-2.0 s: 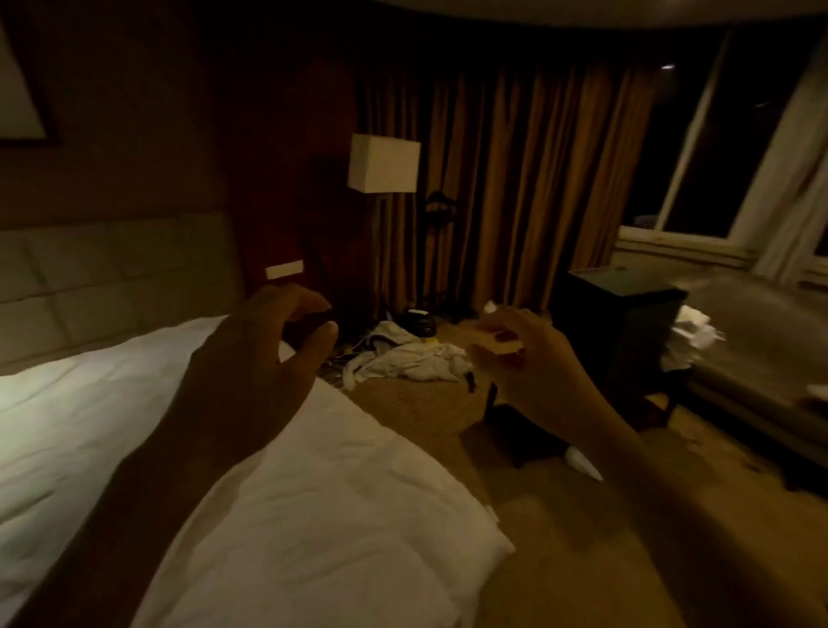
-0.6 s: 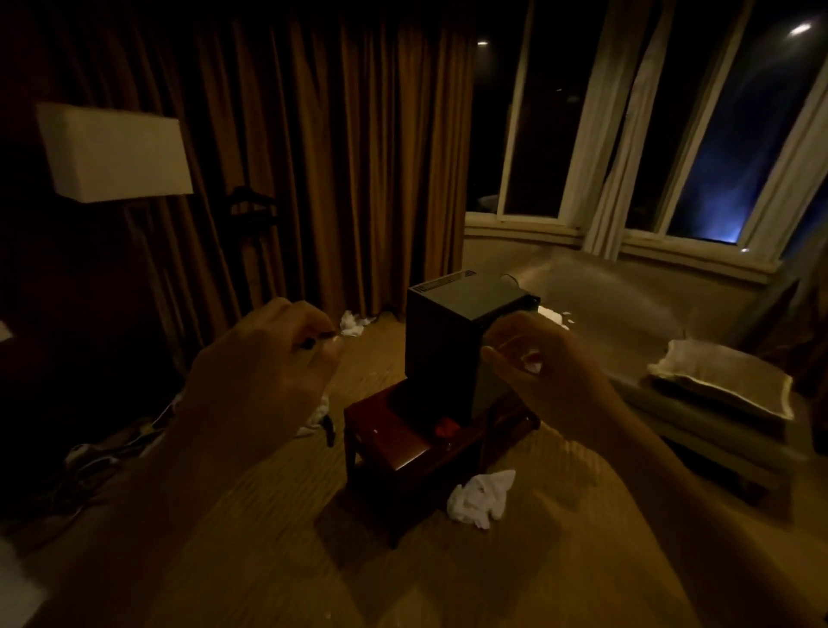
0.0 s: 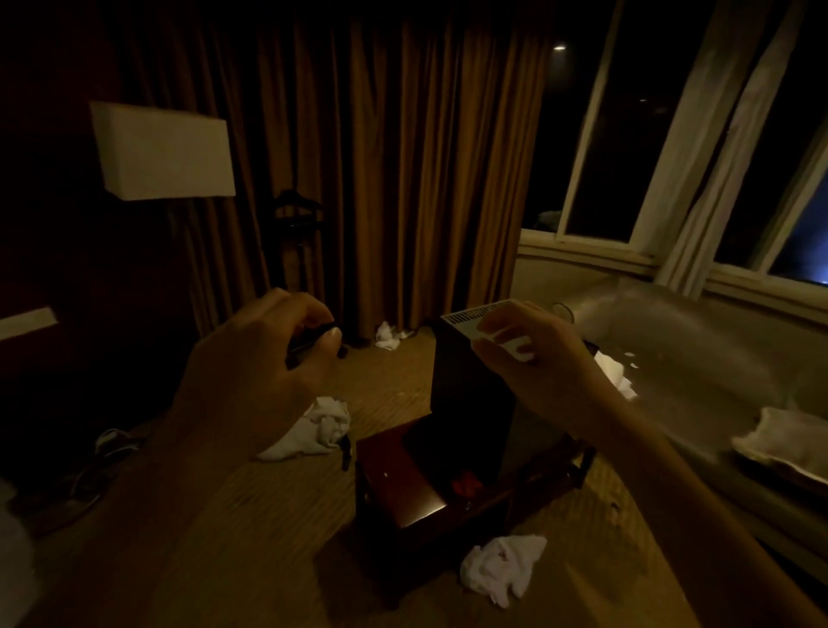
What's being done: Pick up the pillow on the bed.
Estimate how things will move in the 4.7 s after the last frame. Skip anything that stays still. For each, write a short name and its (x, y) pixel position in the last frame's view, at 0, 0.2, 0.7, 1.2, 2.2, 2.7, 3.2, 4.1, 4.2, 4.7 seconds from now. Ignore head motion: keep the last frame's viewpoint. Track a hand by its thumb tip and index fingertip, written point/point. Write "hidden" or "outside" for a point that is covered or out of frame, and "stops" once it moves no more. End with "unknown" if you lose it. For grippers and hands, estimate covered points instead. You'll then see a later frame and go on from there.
left hand: (339, 332)/(338, 325) (317, 290)/(317, 288) (189, 241)/(186, 240) (80, 230)/(73, 232) outside outside outside outside outside outside
right hand: (481, 345)/(479, 330) (431, 303)/(429, 295) (290, 241)/(288, 238) (159, 227)/(155, 225) outside outside outside outside outside outside

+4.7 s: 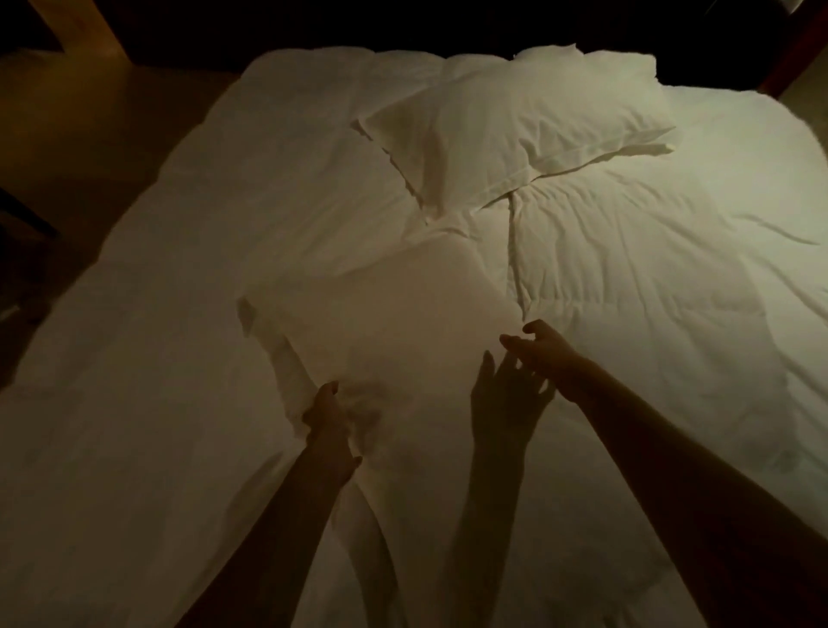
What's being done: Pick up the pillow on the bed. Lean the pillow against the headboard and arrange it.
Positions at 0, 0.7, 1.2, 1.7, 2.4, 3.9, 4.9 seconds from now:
white pillow: (459, 421) (452, 409) (447, 412) (461, 414) outside hidden hidden
left hand: (339, 383)/(343, 396) (360, 384)/(384, 398) (341, 380)/(357, 398) (340, 379)/(353, 384) outside/(422, 106) unknown
right hand: (499, 335)/(523, 331) (497, 315)/(525, 336) (488, 312)/(511, 330) (523, 308)/(550, 321) unknown

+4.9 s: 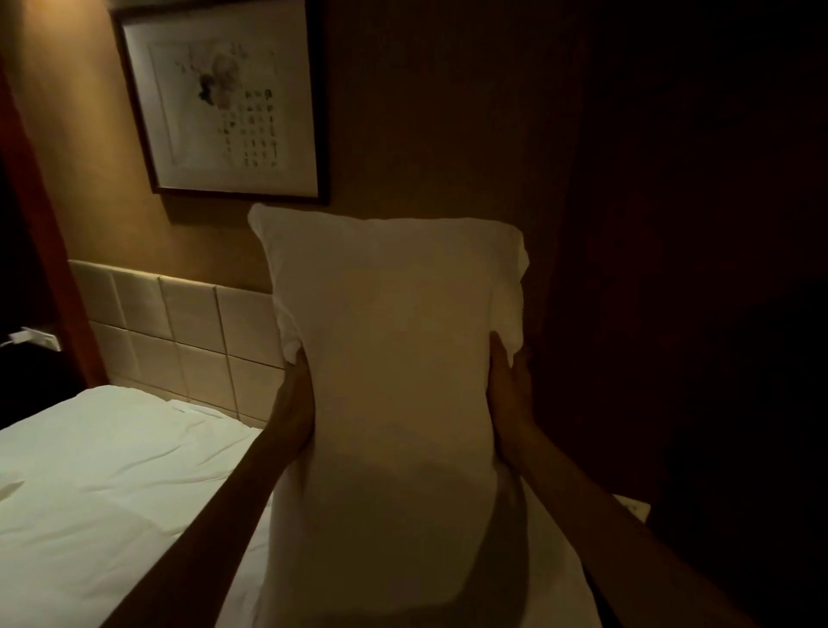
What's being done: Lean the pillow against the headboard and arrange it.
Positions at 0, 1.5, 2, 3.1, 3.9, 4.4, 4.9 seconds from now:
white pillow: (401, 421) (370, 356) (350, 384) (341, 416) (347, 395) (351, 400) (349, 411)
left hand: (312, 348)/(323, 354) (318, 321)/(302, 327) (292, 358)/(305, 356) (306, 405)/(298, 411) (340, 350)/(325, 340) (396, 358)/(385, 330) (381, 351)/(382, 334)
right hand: (503, 335)/(519, 341) (411, 303)/(417, 304) (375, 351)/(385, 346) (356, 414)/(365, 426) (362, 389)/(390, 384) unknown

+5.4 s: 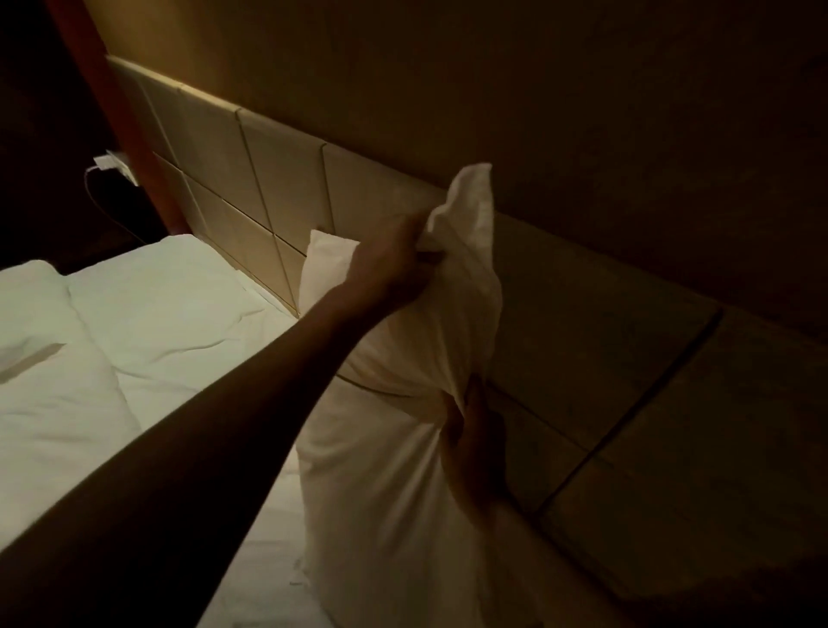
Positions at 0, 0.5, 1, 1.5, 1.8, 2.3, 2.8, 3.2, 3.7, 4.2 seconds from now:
white pillow: (395, 421) (451, 477) (437, 482) (428, 483) (433, 483) (463, 495) (473, 504) (473, 501) (466, 510) (434, 508)
left hand: (440, 248)/(435, 202) (349, 283)/(342, 255) (329, 349)/(317, 331) (337, 342)/(331, 338) (352, 339)/(333, 328) (436, 405)/(442, 361) (405, 437)/(438, 384) (416, 404)/(433, 392) (371, 409)/(385, 404) (339, 379)/(365, 363)
right hand: (439, 415)/(465, 387) (442, 358)/(447, 329) (399, 396)/(399, 375) (394, 391)/(406, 374) (395, 395)/(415, 371) (445, 434)/(471, 399) (512, 496)/(544, 458) (508, 488)/(538, 467) (499, 486)/(531, 474) (464, 469)/(497, 458)

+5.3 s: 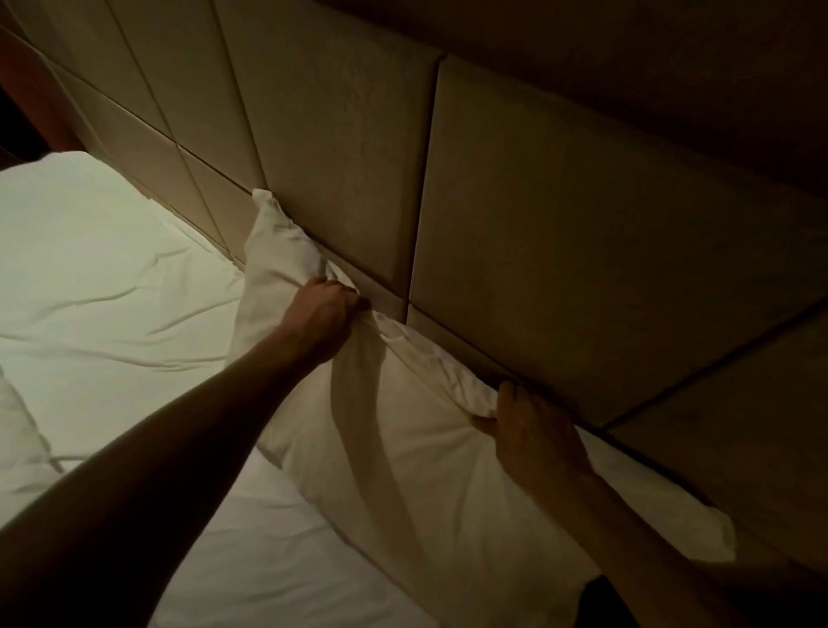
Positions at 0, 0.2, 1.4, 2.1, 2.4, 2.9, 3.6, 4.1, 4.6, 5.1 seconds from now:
white pillow: (433, 466) (432, 472) (355, 422) (355, 422) (355, 422) (352, 401) (378, 395) (373, 394) stops
left hand: (343, 314)/(366, 302) (340, 323)/(361, 311) (58, 408)/(41, 381) (118, 399)/(116, 390) (162, 390)/(161, 382) (204, 366)/(200, 350) (249, 386)/(246, 362) (230, 375)/(228, 380) (211, 382)/(219, 382) (228, 392)/(230, 384)
right hand: (476, 430)/(510, 412) (465, 429)/(495, 409) (218, 358)/(234, 317) (171, 310)/(172, 280) (218, 310)/(218, 287) (225, 302)/(226, 285) (239, 307)/(254, 289) (236, 300)/(258, 288) (236, 287)/(251, 282) (236, 275)/(259, 264)

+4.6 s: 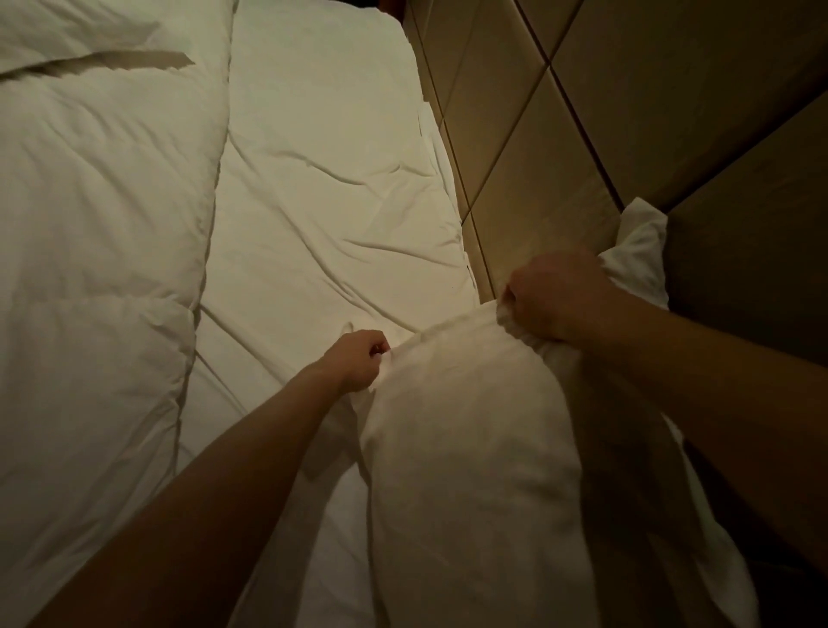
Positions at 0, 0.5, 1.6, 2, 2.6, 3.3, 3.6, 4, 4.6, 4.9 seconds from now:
white pillow: (530, 524) (523, 515) (522, 527) (516, 548) (521, 549) (529, 549) (532, 552) (527, 552) (531, 615) outside
left hand: (378, 352)/(383, 357) (383, 372)/(388, 362) (378, 353)/(376, 343) (368, 421)/(348, 415) (387, 487)/(385, 477) (385, 485)/(370, 477) (390, 504)/(385, 507) (373, 491)/(367, 492) (386, 530)/(374, 525) (402, 620)/(394, 607)
right hand: (504, 292)/(519, 294) (514, 275)/(544, 279) (533, 261)/(551, 247) (566, 322)/(589, 269) (596, 401)/(652, 364) (628, 404)/(648, 389) (627, 410)/(652, 410) (651, 414)/(669, 428) (687, 523)/(710, 510) outside

